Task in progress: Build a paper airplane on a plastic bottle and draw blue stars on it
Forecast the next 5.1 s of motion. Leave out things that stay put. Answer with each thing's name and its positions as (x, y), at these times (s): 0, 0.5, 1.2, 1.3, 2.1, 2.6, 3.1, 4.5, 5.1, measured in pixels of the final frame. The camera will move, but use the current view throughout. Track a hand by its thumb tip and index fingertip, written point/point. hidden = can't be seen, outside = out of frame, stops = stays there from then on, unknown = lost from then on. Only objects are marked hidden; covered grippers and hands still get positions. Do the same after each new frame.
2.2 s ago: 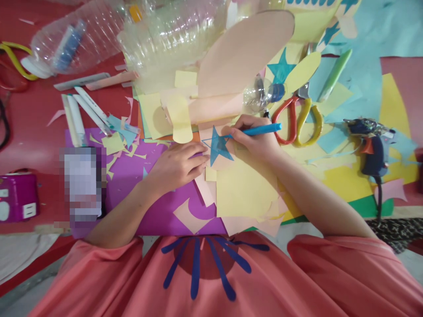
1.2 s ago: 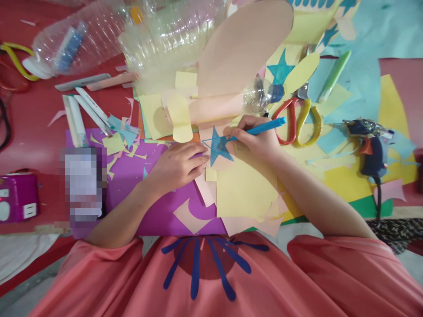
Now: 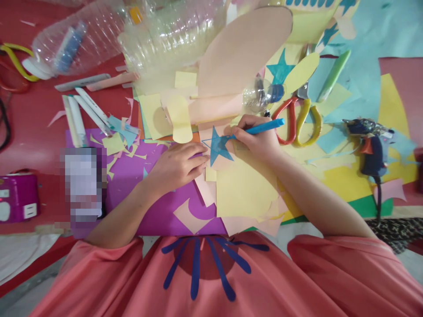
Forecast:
blue marker: (258, 129) (258, 129) (260, 128) (259, 128) (262, 130) (232, 146) (231, 146) (234, 146) (235, 148)
right hand: (230, 131)/(241, 138) (231, 130)/(242, 138) (232, 129)/(243, 137) (232, 128)/(244, 137) (231, 128)/(236, 132) (218, 149)/(218, 148) (218, 149)/(218, 150) (221, 149)/(223, 150) (222, 150)/(225, 152)

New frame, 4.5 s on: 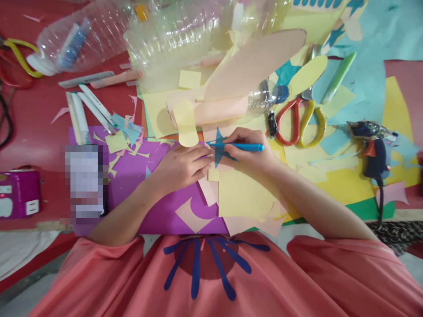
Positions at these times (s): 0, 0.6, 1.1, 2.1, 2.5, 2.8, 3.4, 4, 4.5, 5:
blue marker: (238, 146) (238, 148) (239, 146) (241, 147) (242, 144) (243, 144) (244, 144) (244, 146) (250, 145) (332, 100)
right hand: (224, 148)/(227, 149) (225, 149)/(228, 151) (226, 148)/(229, 149) (228, 148)/(234, 151) (229, 144)/(234, 147) (229, 144)/(234, 147) (228, 144)/(236, 148) (231, 148)/(238, 152) (234, 146)/(240, 150) (347, 98)/(310, 85)

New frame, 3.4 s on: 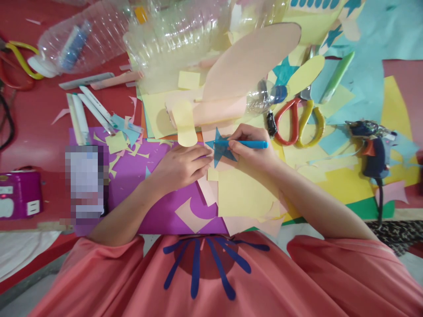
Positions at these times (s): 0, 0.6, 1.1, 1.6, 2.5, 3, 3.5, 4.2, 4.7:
blue marker: (243, 144) (243, 146) (249, 145) (329, 100) (280, 84) (229, 158) (271, 158) (263, 145) (253, 157)
plastic bottle airplane with paper wings: (225, 108) (225, 108) (225, 108) (225, 108) (213, 50) (210, 74) (213, 97) (214, 94) (214, 106)
left hand: (207, 165)/(212, 161) (207, 165)/(212, 162) (206, 164)/(212, 161) (206, 160)/(207, 158) (212, 176)/(224, 146) (186, 144)/(166, 110) (145, 111)/(139, 98) (197, 145)/(207, 130) (209, 159)/(214, 140)
right hand: (227, 145)/(235, 148) (230, 149)/(237, 152) (233, 146)/(239, 150) (343, 98)/(307, 85) (232, 115)/(266, 97) (206, 178)/(204, 163) (292, 151)/(242, 144) (291, 127)/(235, 135) (265, 152)/(226, 154)

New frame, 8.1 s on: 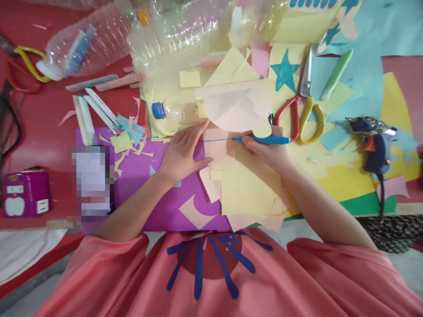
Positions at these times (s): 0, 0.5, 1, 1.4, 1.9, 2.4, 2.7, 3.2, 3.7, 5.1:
blue marker: (263, 140) (264, 146) (265, 145) (262, 146) (258, 151) (251, 158) (245, 165) (238, 174) (254, 162) (241, 142)
right hand: (243, 140)/(247, 145) (245, 141)/(249, 150) (245, 140)/(250, 151) (244, 142)/(246, 149) (240, 148)/(237, 151) (234, 155)/(234, 160) (226, 162)/(227, 166) (220, 172)/(218, 173) (226, 158)/(227, 160) (228, 144)/(219, 136)

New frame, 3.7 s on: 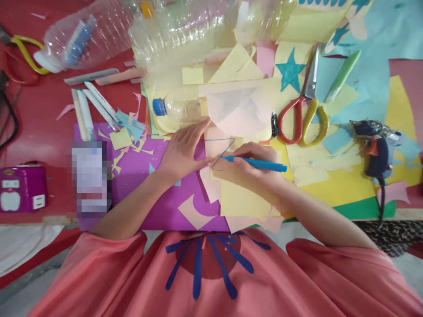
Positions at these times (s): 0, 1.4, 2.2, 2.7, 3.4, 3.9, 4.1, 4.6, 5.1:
blue marker: (255, 163) (242, 142) (243, 149) (243, 155) (240, 164) (248, 138) (247, 138) (250, 141) (256, 145)
left hand: (215, 158)/(210, 122) (211, 157)/(210, 122) (210, 158)/(211, 124) (209, 150)/(211, 123) stops
right hand: (227, 158)/(228, 160) (229, 143)/(221, 136) (227, 148)/(221, 147) (226, 155)/(219, 156) (226, 170)/(219, 172) (233, 137)/(228, 135) (232, 138)/(228, 133) (233, 137)/(228, 136) (241, 145)/(237, 147)

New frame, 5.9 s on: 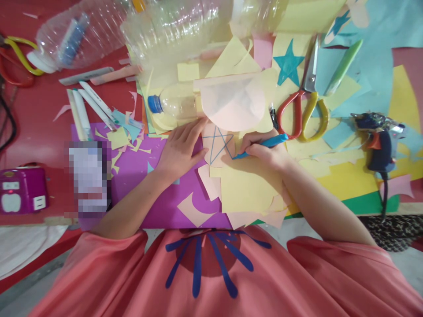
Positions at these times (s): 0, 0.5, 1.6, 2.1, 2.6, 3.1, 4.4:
blue marker: (262, 145) (264, 142) (231, 149) (245, 153) (259, 156) (268, 154) (245, 136)
right hand: (247, 150)/(244, 158) (243, 140)/(238, 147) (222, 150)/(214, 146) (231, 154)/(226, 154) (244, 159)/(239, 163) (246, 156)/(245, 161) (229, 138)/(224, 134)

